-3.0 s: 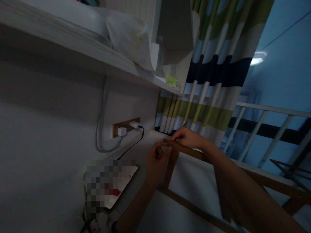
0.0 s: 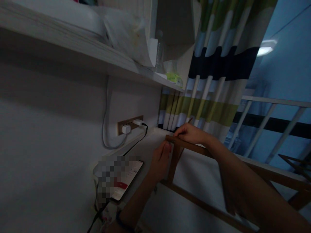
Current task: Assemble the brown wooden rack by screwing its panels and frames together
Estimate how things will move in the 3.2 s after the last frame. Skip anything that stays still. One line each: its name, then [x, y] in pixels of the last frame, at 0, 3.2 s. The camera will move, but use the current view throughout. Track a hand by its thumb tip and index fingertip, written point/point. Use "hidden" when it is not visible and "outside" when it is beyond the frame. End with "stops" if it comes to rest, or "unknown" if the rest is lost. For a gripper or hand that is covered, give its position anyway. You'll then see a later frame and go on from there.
left hand: [168, 144]/[168, 154] [193, 126]/[191, 130]

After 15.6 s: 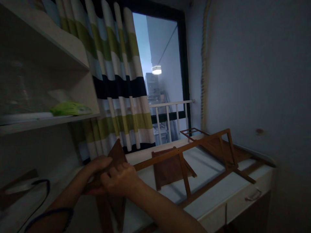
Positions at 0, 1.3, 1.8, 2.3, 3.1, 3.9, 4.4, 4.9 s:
long brown wooden ladder frame: [184, 172] [168, 169] [170, 173] [158, 189] [152, 194] [143, 200] [138, 187] [133, 180]
brown wooden shelf panel: hidden hidden [105, 200] [104, 207] [101, 200] [97, 198] [88, 209] [88, 216]
right hand: [85, 193]/[108, 179] [66, 206]/[94, 183] [73, 212]/[102, 188] [79, 208]/[103, 193] [84, 206]/[96, 190] [85, 209]/[75, 213] [86, 209]/[80, 210] [84, 212]/[81, 211]

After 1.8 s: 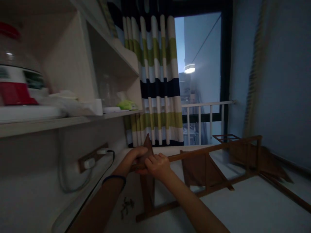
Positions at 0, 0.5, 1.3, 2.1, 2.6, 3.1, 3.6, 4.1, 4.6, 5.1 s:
long brown wooden ladder frame: [206, 171] [195, 180] [190, 182] [184, 183] [179, 172] [175, 165] [174, 164] [174, 163] [176, 160] [177, 161]
brown wooden shelf panel: [149, 175] [147, 179] [147, 173] [145, 171] [140, 176] [139, 181] [137, 184] [137, 183] [136, 181] [139, 181]
left hand: [149, 150]/[147, 148] [152, 153]/[150, 153] [147, 161]/[146, 165] [147, 162]/[144, 165] [145, 163]/[143, 166] [143, 159]/[142, 158] [140, 158]/[140, 157] [141, 160]/[140, 159] stops
right hand: [135, 174]/[149, 165] [137, 173]/[149, 168] [139, 173]/[146, 165] [140, 175]/[136, 174] [140, 175]/[138, 174] [139, 177]/[138, 175] [138, 177]/[137, 176] [138, 177]/[137, 177] [138, 175]/[134, 176] [139, 178]/[133, 178]

